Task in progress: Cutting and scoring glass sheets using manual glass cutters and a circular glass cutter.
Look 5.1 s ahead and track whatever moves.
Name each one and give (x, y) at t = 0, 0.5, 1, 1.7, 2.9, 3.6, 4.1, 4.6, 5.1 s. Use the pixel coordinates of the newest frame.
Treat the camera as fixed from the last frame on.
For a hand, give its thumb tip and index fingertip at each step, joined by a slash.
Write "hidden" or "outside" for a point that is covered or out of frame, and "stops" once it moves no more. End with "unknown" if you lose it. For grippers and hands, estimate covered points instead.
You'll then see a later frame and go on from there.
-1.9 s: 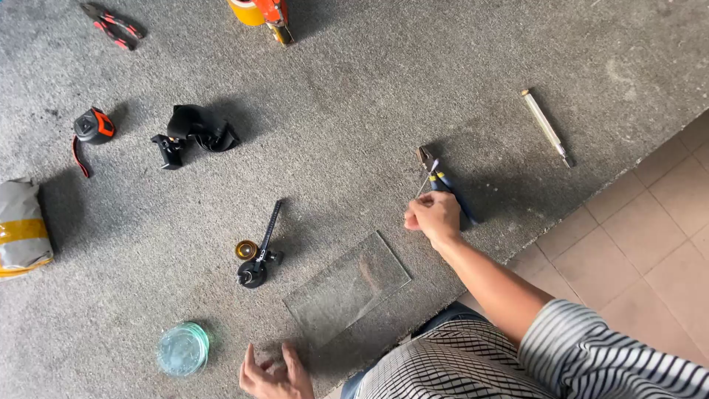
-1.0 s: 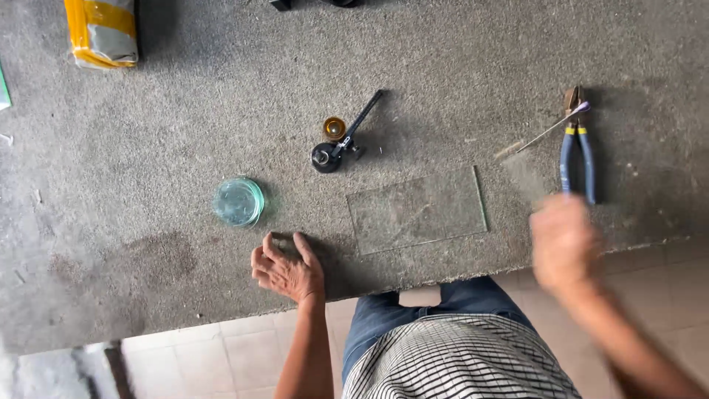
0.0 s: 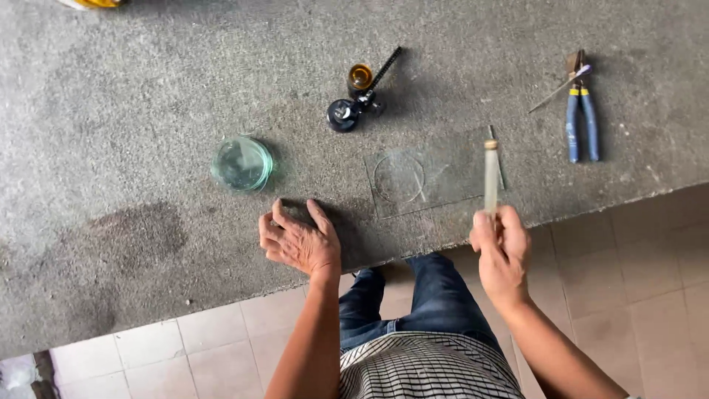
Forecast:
pen-style glass cutter: (491, 194) (483, 208) (470, 185) (451, 163) (466, 196) (459, 201) (479, 196) (501, 190) (523, 185)
rectangular clear glass sheet: (434, 173) (434, 173) (434, 173) (434, 173) (434, 173) (434, 173) (442, 170) (451, 167) (461, 164)
left hand: (311, 203)/(278, 204) (312, 202)/(278, 203) (312, 201)/(279, 201) (312, 201)/(278, 200) (310, 201)/(276, 200) (309, 200)/(278, 201) (375, 213)/(334, 200) (405, 174)/(387, 182) (420, 170)/(419, 178)
right hand: (482, 214)/(477, 228) (455, 197)/(460, 199) (451, 174)/(447, 168) (434, 151)/(436, 154) (447, 183)/(452, 191) (443, 187)/(451, 198) (462, 231)/(449, 217) unknown

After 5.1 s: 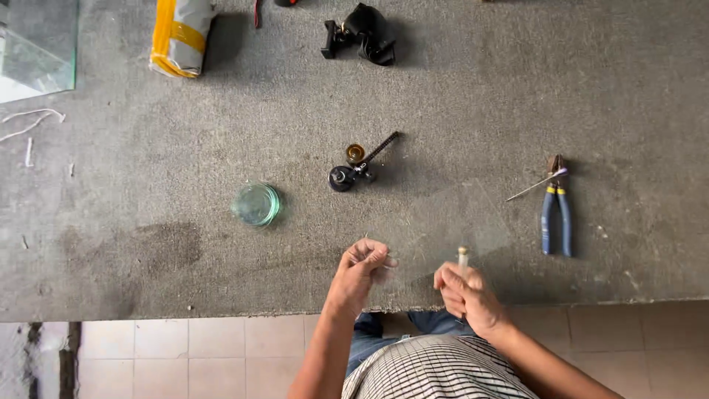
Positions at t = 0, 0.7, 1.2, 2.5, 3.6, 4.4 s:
pen-style glass cutter: (463, 279) (455, 276) (465, 224) (389, 278) (468, 304) (457, 276)
rectangular clear glass sheet: (427, 246) (433, 235) (457, 178) stops
glass piece with scored circle: hidden hidden (363, 240) (346, 239) (384, 238) (375, 256)
left hand: (384, 246)/(383, 252) (381, 255)/(390, 254) (365, 250)/(373, 249) (298, 260)/(277, 251) (375, 244)/(366, 245) (372, 264)/(368, 267)
right hand: (441, 274)/(440, 289) (434, 250)/(440, 278) (436, 203)/(445, 226) (375, 263)/(380, 269) (462, 300)/(474, 276) (464, 268)/(449, 268)

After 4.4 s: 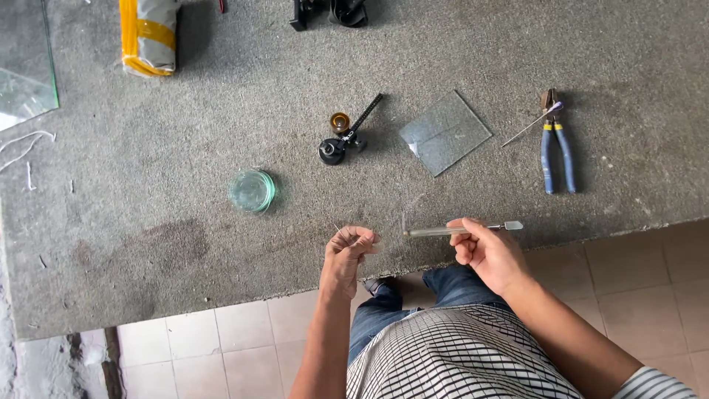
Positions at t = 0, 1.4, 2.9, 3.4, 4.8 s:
pen-style glass cutter: (461, 231) (417, 266) (370, 270) (416, 289) (567, 374)
glass piece with scored circle: (373, 222) (341, 236) (341, 236) (341, 235) (488, 332)
left hand: (373, 231)/(370, 235) (298, 258)/(291, 253) (299, 240)/(280, 238) (344, 243)/(313, 226) (488, 342)/(478, 339)
right hand: (466, 222)/(452, 224) (396, 273)/(396, 263) (358, 257)/(362, 265) (393, 291)/(390, 290) (577, 370)/(561, 363)

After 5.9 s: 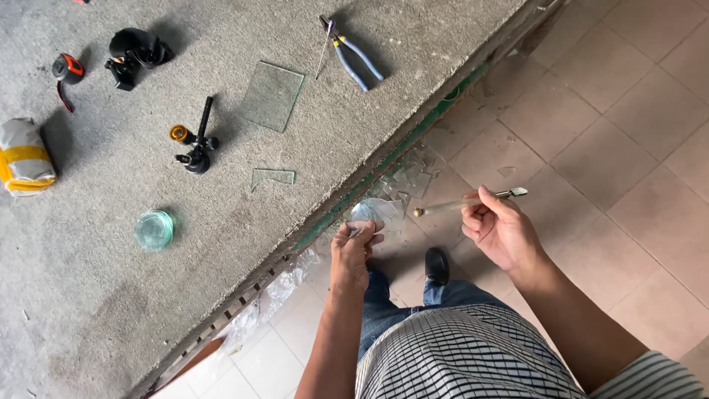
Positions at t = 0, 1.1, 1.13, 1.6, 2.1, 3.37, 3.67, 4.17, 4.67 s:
pen-style glass cutter: (470, 203) (322, 188) (314, 186) (281, 180) (457, 256) (405, 19) outside stops
rectangular clear glass sheet: (271, 96) (271, 96) (271, 96) (271, 96) (271, 96) (271, 96) (271, 96) (256, 130) (222, 127)
glass piece with scored circle: (374, 216) (164, 243) (157, 237) (140, 224) (156, 224) (152, 228) stops
black circular glass cutter with amber oil cup: (196, 145) (196, 145) (196, 145) (196, 145) (196, 145) (200, 144) (208, 150) (199, 159) (231, 138)
left hand: (374, 221)/(370, 225) (166, 251)/(149, 250) (160, 248)/(143, 247) (167, 227)/(123, 217) (184, 237)/(153, 214) (219, 137)/(220, 146) (227, 145)/(230, 154) (223, 169)/(219, 172) (251, 157)/(252, 158)
right hand: (483, 188)/(465, 193) (324, 202)/(327, 191) (314, 199)/(315, 184) (288, 194)/(294, 180) (450, 241)/(458, 246) (408, 17)/(405, 4) (310, 86)/(300, 70) (287, 135)/(285, 124) (264, 146)/(275, 155)

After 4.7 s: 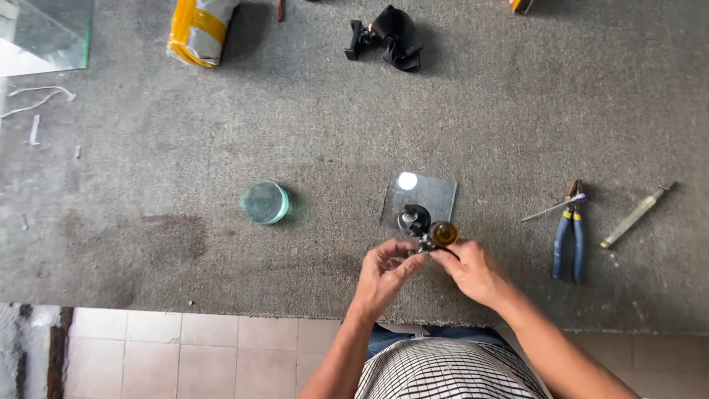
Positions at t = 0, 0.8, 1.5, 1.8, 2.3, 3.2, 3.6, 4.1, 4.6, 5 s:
rectangular clear glass sheet: (420, 203) (420, 226) (408, 217) (401, 223) stops
black circular glass cutter with amber oil cup: (425, 231) (446, 236) (422, 231) (419, 232) (421, 231) (422, 228) (414, 227) (418, 228) stops
left hand: (424, 258)/(420, 253) (401, 261)/(400, 195) (408, 249)/(401, 212) (410, 248)/(398, 213) (410, 248)/(397, 210) (410, 244)/(404, 214) (407, 245)/(403, 214) (410, 241)/(403, 217) (410, 244)/(403, 212) (370, 218)/(331, 182)
right hand: (440, 254)/(441, 269) (459, 256)/(467, 270) (435, 246)/(452, 257) (451, 243)/(453, 249) (471, 229)/(467, 231) (456, 216)/(460, 211) (396, 224)/(407, 220) (401, 215)/(415, 221) (399, 196)/(407, 196) (465, 223)/(464, 218)

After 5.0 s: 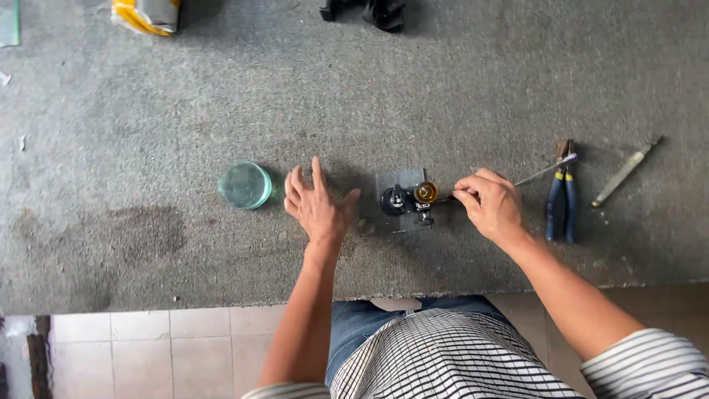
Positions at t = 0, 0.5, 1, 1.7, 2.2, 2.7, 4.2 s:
black circular glass cutter with amber oil cup: (415, 201) (414, 213) (387, 216) (367, 233) (404, 184) (418, 194) (411, 215)
left hand: (360, 195)/(315, 160) (363, 195)/(315, 135) (347, 188)/(314, 153) (440, 276)/(419, 236) (417, 265)/(413, 247) (382, 265)/(387, 252) (410, 215)/(401, 186)
right hand: (458, 193)/(457, 188) (443, 228)/(447, 234) (403, 255)/(406, 255) (364, 242)/(328, 212) (404, 160)/(424, 120) (436, 184)/(466, 156) (392, 206)/(398, 194)

